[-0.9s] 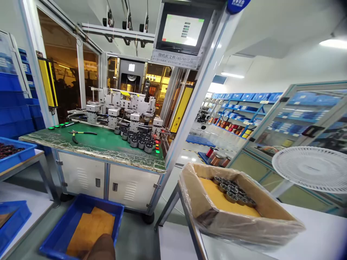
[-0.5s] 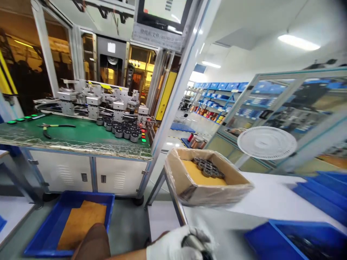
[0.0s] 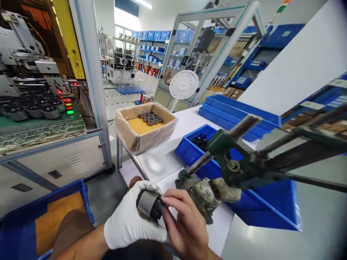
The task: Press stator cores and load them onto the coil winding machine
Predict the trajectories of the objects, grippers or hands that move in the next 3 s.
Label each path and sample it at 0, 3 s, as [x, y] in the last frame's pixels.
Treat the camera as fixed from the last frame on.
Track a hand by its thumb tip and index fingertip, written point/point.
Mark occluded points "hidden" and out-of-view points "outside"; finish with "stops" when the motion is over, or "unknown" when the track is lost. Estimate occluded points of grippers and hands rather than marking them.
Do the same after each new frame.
grey metal stator core: [147, 204] [207, 186]
left hand: [166, 243]/[154, 190] [220, 203]/[213, 179]
right hand: [173, 208]/[166, 201] outside

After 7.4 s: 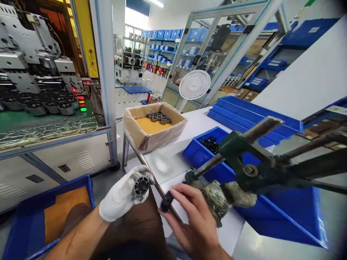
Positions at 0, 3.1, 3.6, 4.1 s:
grey metal stator core: [140, 186] hidden hidden [150, 207]

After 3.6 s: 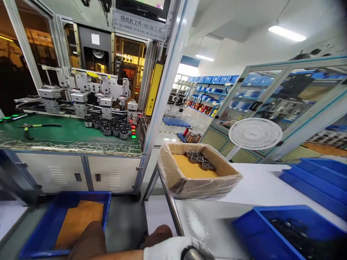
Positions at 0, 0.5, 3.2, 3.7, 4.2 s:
grey metal stator core: hidden outside [213, 216] [233, 238] outside

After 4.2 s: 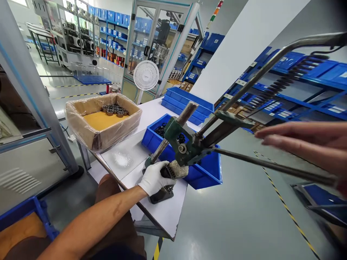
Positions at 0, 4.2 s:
left hand: [175, 182]/[171, 163] [75, 255]/[102, 180]

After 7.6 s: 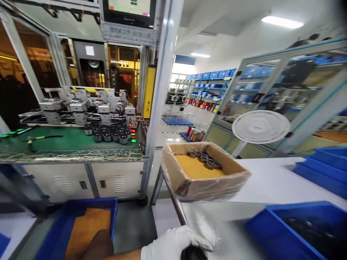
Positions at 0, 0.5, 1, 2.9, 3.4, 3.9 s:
grey metal stator core: [194, 254] [187, 258] outside [214, 223] outside outside
left hand: outside/[213, 254] outside/[199, 241] outside [224, 236]/[225, 223] outside outside

